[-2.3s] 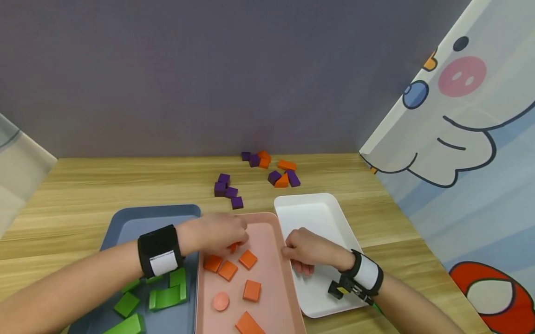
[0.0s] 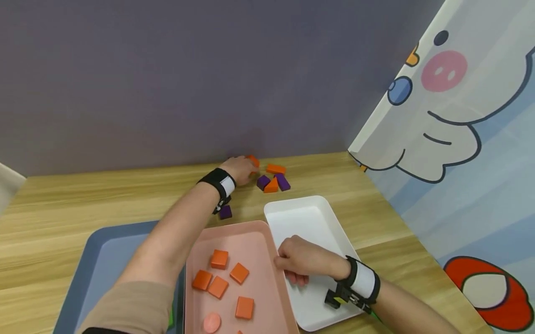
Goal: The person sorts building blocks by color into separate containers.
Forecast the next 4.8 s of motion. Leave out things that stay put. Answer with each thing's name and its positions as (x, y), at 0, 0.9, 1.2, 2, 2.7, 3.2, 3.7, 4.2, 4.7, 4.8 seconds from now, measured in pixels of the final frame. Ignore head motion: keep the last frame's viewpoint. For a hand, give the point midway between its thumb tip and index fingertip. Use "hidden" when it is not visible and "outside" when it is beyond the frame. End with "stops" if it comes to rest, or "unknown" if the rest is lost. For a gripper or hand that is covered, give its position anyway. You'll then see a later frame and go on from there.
orange square block: hidden (244, 179) (242, 180) (261, 268) (265, 313) (261, 315) (257, 312) stops
left hand: (257, 176) (247, 185) (248, 187) (267, 272) (272, 316) (269, 308) (267, 222) (258, 172) (258, 163) (257, 163)

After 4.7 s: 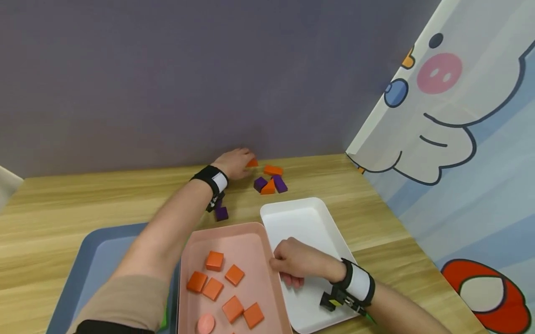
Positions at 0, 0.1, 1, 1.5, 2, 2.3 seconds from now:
orange triangular block: (252, 163) (252, 163) (253, 163) (244, 172) (241, 178) (249, 188)
left hand: (255, 166) (255, 165) (252, 167) (244, 176) (247, 180) (256, 194)

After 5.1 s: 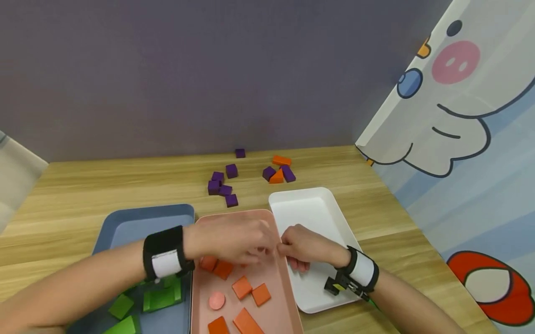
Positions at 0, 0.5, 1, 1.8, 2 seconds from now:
orange triangular block: (278, 177) (278, 177) (280, 178) (266, 172) (266, 176)
left hand: (266, 262) (284, 184) (286, 180) (274, 177) (272, 183)

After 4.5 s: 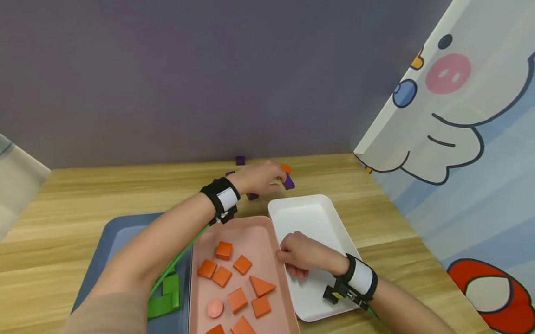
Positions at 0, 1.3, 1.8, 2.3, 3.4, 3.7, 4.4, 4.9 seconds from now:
orange rectangular block: (285, 168) (285, 168) (283, 166) (284, 168) (283, 171) (282, 169) (270, 219) (257, 247)
left hand: (285, 188) (283, 174) (278, 172) (282, 177) (277, 178) (275, 179) (261, 228) (249, 255)

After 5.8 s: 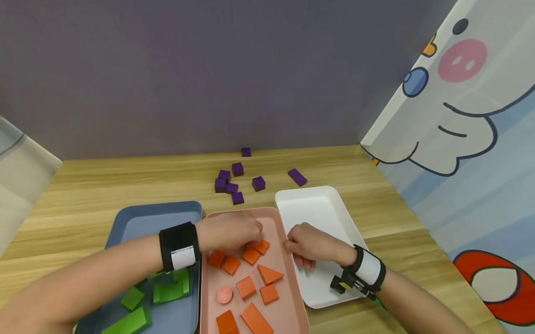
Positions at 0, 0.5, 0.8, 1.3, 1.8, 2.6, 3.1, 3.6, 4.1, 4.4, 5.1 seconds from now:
orange rectangular block: (259, 246) (214, 249) stops
purple rectangular block: (297, 176) (297, 176) (297, 176) (297, 176) (297, 176) (292, 176) (289, 173) (279, 203) (268, 261) (272, 275) (273, 276)
left hand: (247, 248) (248, 259) (283, 296) (295, 309) (273, 314) (251, 326) (251, 323) stops
right hand: (292, 255) (291, 257) (300, 245) (312, 181) (306, 173) (296, 176) (292, 173) (280, 205) (270, 264) (275, 278) (262, 210)

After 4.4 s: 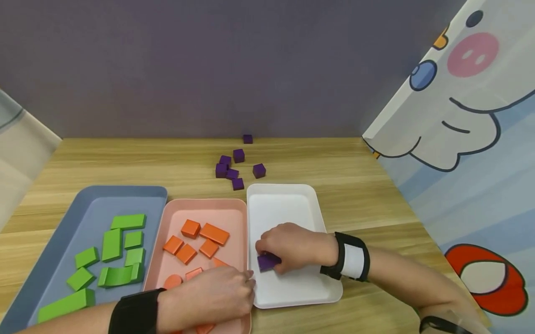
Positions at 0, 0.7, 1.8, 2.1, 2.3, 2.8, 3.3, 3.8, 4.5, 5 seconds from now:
purple cube: (259, 171) (259, 171) (256, 168) (256, 167) (256, 166) (259, 183) (270, 222) (272, 237) stops
right hand: (272, 264) (262, 198) (262, 171) (260, 170) (260, 169) (258, 187) (268, 227) (271, 240) (250, 196) (222, 172)

